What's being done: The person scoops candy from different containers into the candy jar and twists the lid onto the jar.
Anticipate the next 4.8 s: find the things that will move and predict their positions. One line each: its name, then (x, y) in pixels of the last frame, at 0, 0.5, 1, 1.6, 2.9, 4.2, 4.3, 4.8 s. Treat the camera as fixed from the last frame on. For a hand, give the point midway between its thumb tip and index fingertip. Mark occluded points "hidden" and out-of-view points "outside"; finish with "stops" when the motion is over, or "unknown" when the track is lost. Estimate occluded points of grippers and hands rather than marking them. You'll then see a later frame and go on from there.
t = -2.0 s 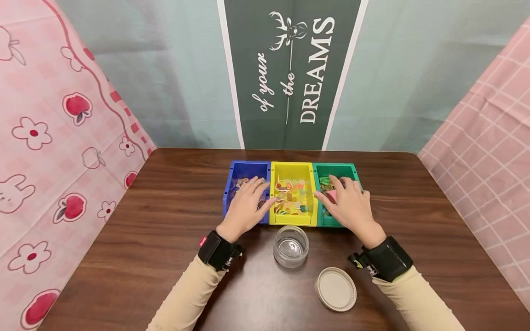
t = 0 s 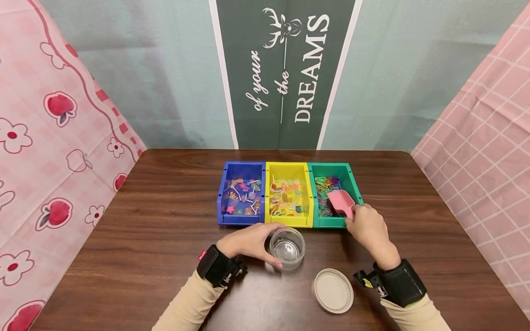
pink plastic scoop: (342, 202) (347, 197) (350, 193) (350, 203) (340, 199) (335, 193) stops
right hand: (359, 220) (365, 211) (367, 200) (370, 210) (355, 210) (345, 211) (345, 209) (348, 207)

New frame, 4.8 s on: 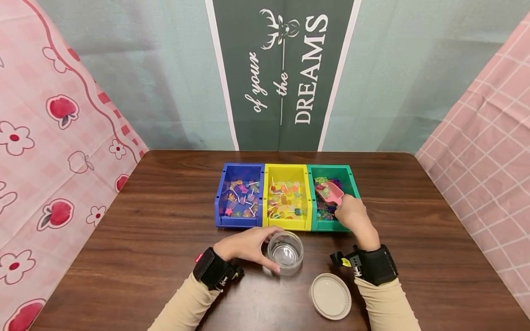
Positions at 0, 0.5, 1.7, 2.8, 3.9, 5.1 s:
pink plastic scoop: (333, 193) (337, 191) (346, 191) (336, 212) (318, 232) (311, 231)
scoopful of green and pink candies: (324, 190) (328, 187) (333, 186) (320, 212) (303, 236) (285, 249)
right hand: (347, 210) (352, 205) (365, 203) (359, 223) (341, 239) (334, 230)

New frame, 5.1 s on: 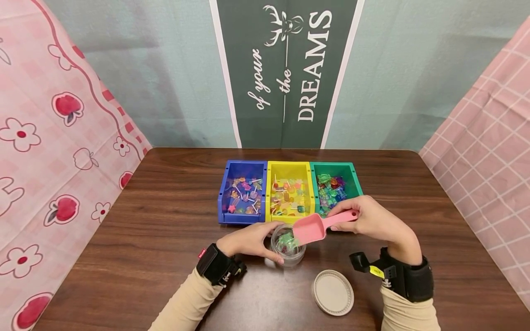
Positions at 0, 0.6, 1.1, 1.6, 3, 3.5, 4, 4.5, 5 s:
pink plastic scoop: (314, 228) (315, 229) (318, 230) (321, 228) (346, 207) (344, 206) (337, 205) (334, 204) (332, 197)
right hand: (337, 227) (340, 229) (344, 234) (348, 232) (370, 212) (365, 208) (356, 208) (352, 212) (350, 212)

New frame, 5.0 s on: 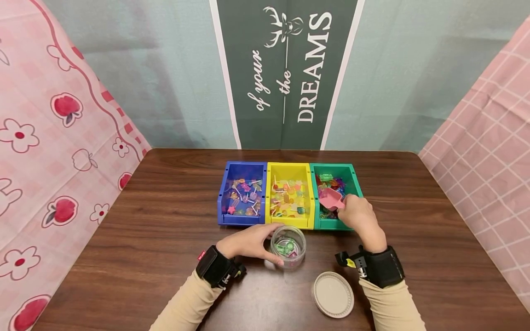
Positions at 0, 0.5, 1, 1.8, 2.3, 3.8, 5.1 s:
pink plastic scoop: (332, 199) (332, 195) (333, 195) (338, 188) (340, 190) (329, 221) (316, 233)
magenta candy: hidden hidden (328, 193) (332, 186) (333, 189) (319, 226) (308, 243)
right hand: (350, 214) (346, 211) (347, 210) (355, 201) (358, 203) (353, 231) (338, 238)

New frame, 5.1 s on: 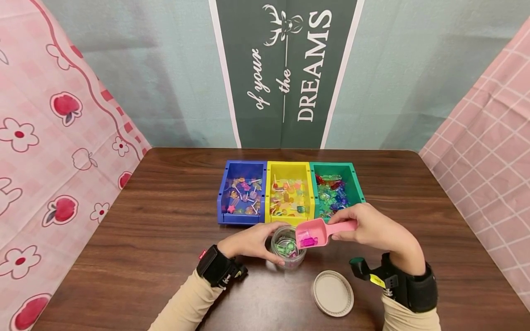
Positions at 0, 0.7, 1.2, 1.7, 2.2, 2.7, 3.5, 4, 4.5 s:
pink plastic scoop: (316, 233) (316, 233) (322, 232) (334, 224) (344, 212) (344, 210) (345, 206) (345, 206) (342, 199)
magenta candy: (308, 242) (288, 244) hidden hidden hidden hidden hidden hidden hidden
right hand: (337, 237) (338, 237) (343, 236) (358, 231) (367, 217) (368, 210) (364, 200) (362, 199) (356, 192)

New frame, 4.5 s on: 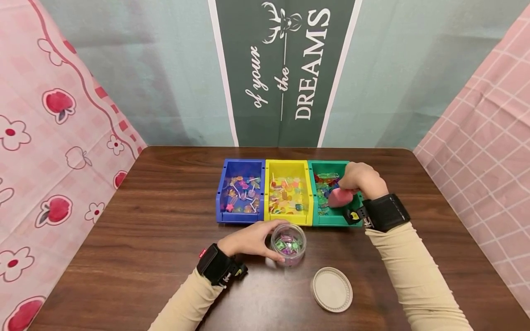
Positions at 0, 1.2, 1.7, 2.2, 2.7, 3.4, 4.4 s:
right hand: (355, 189) (359, 213) (353, 218) (352, 220) (351, 217) (355, 213) (361, 210)

